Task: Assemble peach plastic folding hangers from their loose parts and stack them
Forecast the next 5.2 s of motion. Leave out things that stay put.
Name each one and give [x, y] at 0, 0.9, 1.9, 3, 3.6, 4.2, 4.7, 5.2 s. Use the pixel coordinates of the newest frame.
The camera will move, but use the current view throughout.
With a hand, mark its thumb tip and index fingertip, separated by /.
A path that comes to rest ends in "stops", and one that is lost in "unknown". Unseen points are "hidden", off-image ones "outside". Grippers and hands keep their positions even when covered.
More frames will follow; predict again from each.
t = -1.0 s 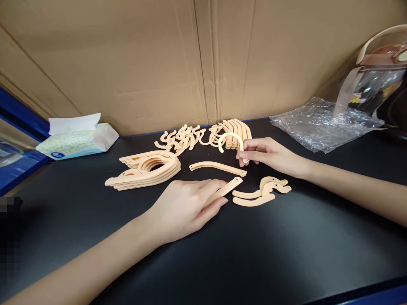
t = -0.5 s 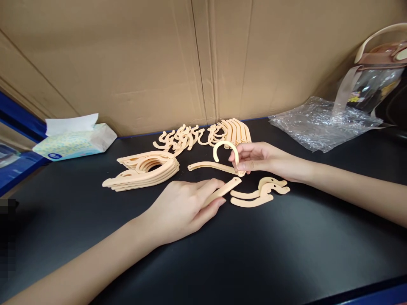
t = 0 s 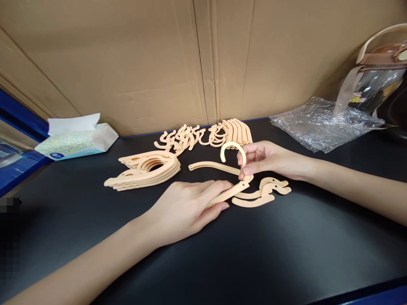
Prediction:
peach plastic hanger hook: [241, 150] [245, 157] [244, 156] [252, 153] [252, 158] [250, 157] [247, 161] [250, 153]
peach curved hanger arm: [221, 197] [231, 197] [232, 197] [230, 197] [230, 199] [229, 198] [232, 199] [221, 194]
right hand: [242, 173]/[243, 168] [249, 185]/[248, 176] [245, 189]/[249, 181] [248, 184]/[258, 178] [249, 190]/[254, 181] [250, 186]/[250, 181] [246, 183]/[246, 184] [245, 176]/[245, 181]

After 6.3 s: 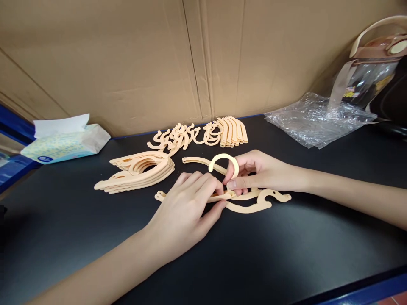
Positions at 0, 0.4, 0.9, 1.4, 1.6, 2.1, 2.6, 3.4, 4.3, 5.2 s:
peach plastic hanger hook: [233, 162] [231, 162] [230, 166] [231, 162] [233, 161] [242, 174] [234, 162] [234, 160] [240, 139] [229, 151]
peach curved hanger arm: [210, 199] [209, 193] [209, 196] [167, 188] [168, 186] [169, 188] [213, 201] [201, 185] [204, 161] [196, 186]
peach curved hanger arm: [207, 162] [207, 162] [207, 162] [207, 162] [207, 162] [207, 162] [207, 162] [207, 162] [207, 162] [232, 161]
left hand: [220, 199]/[220, 202] [218, 192]/[218, 197] [221, 197]/[219, 199] [223, 198]/[220, 202] [223, 199]/[220, 202] [225, 204]/[221, 209] [218, 200]/[218, 204] [211, 209]/[213, 217] [198, 180]/[204, 178] [199, 179]/[205, 171]
right hand: [228, 191]/[229, 188] [225, 189]/[231, 186] [224, 191]/[232, 191] [224, 189]/[233, 187] [225, 185]/[235, 184] [243, 199]/[247, 200] [232, 182]/[240, 184] [231, 179]/[237, 182] [230, 159]/[232, 165] [230, 157]/[231, 164]

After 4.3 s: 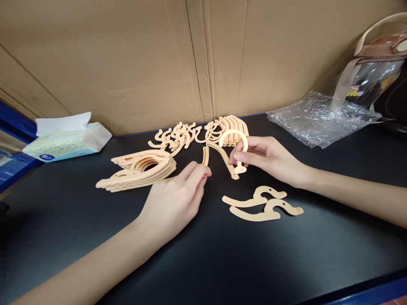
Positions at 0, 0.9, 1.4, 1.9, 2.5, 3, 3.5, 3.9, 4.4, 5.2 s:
peach plastic hanger hook: [242, 138] [231, 150] [235, 144] [237, 141] [243, 141] [237, 145] [237, 141] [237, 143] [238, 147] [240, 150]
peach curved hanger arm: [205, 160] [198, 185] [210, 183] [203, 190] [215, 183] [212, 175] [215, 180] [216, 182] [218, 185] [218, 186]
peach curved hanger arm: [224, 154] [234, 160] [240, 163] [238, 166] [235, 158] [226, 157] stops
left hand: [200, 179]/[206, 177] [201, 178]/[206, 170] [199, 189]/[223, 183] [212, 188]/[213, 185] [217, 187]/[214, 191] [211, 181]/[213, 184] [214, 187]/[214, 192] [214, 190]/[216, 191] [217, 193]/[217, 191] [218, 192]/[222, 186]
right hand: [232, 158]/[234, 164] [232, 156]/[233, 163] [236, 149]/[238, 157] [238, 146]/[235, 159] [240, 147]/[245, 164] [231, 157]/[235, 168] [230, 158]/[231, 165] [232, 161]/[227, 149] [234, 165]/[231, 155] [236, 165]/[241, 156]

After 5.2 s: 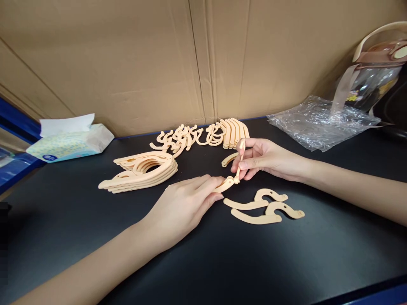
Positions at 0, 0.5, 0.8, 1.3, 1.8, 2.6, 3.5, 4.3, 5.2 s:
peach plastic hanger hook: [242, 152] [239, 157] [238, 157] [238, 156] [239, 155] [239, 155] [239, 154] [240, 153] [232, 147]
left hand: [220, 194]/[224, 188] [220, 196]/[228, 184] [221, 198]/[229, 183] [221, 198]/[229, 180] [219, 197]/[226, 181] [219, 197]/[224, 181] [215, 196]/[228, 183] [213, 194]/[226, 178] [211, 190]/[219, 175]
right hand: [238, 167]/[243, 158] [236, 171]/[239, 163] [235, 171]/[236, 161] [234, 171]/[236, 162] [234, 173]/[238, 162] [233, 174]/[237, 164] [231, 171]/[230, 162] [231, 171]/[241, 164] [233, 165]/[233, 163]

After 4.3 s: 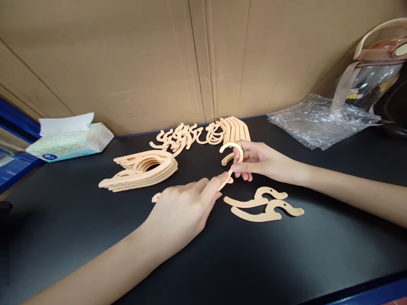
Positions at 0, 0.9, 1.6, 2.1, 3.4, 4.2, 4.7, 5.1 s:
peach plastic hanger hook: [239, 152] [232, 146] [211, 147] [211, 163] [206, 155] [213, 161] stops
peach curved hanger arm: [221, 186] [215, 182] [205, 186] [192, 213] [185, 215] [185, 222] stops
peach curved hanger arm: [228, 158] [228, 158] [229, 157] [239, 169] [236, 180] [228, 188] [228, 191] [228, 192]
left hand: [213, 192]/[225, 177] [210, 189]/[219, 174] [215, 186]/[218, 174] [217, 178]/[223, 193] [214, 173]/[218, 175] [221, 182]/[218, 190] [221, 184]/[216, 191] [220, 180]/[212, 191]
right hand: [231, 169]/[240, 163] [233, 164]/[232, 161] [235, 162]/[228, 160] [229, 175]/[228, 175] [231, 186]/[225, 181] [232, 190]/[230, 184] [232, 192]/[235, 188] [232, 195]/[232, 187]

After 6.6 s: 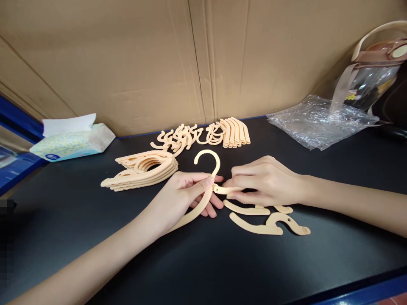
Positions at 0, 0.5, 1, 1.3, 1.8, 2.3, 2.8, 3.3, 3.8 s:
peach plastic hanger hook: [216, 158] [217, 159] [217, 159] [218, 161] [217, 161] [217, 161] [214, 159] [222, 157] [228, 168]
peach curved hanger arm: [190, 216] [191, 216] [191, 216] [191, 216] [191, 217] [192, 216] [194, 216] [227, 195] [230, 181]
peach curved hanger arm: [236, 190] [236, 190] [237, 190] [237, 190] [237, 184] [225, 160] [219, 162] [220, 152] [216, 163]
left hand: [216, 177]/[225, 182] [217, 179]/[226, 183] [219, 179]/[228, 186] [219, 181]/[228, 190] [221, 182]/[225, 198] [222, 182]/[221, 199] [225, 187]/[222, 203] [228, 194]/[228, 189] [215, 188]/[217, 184]
right hand: [232, 195]/[233, 192] [232, 195]/[231, 193] [232, 194]/[235, 192] [231, 195]/[236, 192] [230, 190]/[235, 185] [228, 185]/[227, 174] [230, 191]/[215, 178] [233, 165]/[236, 166] [246, 160]/[240, 167]

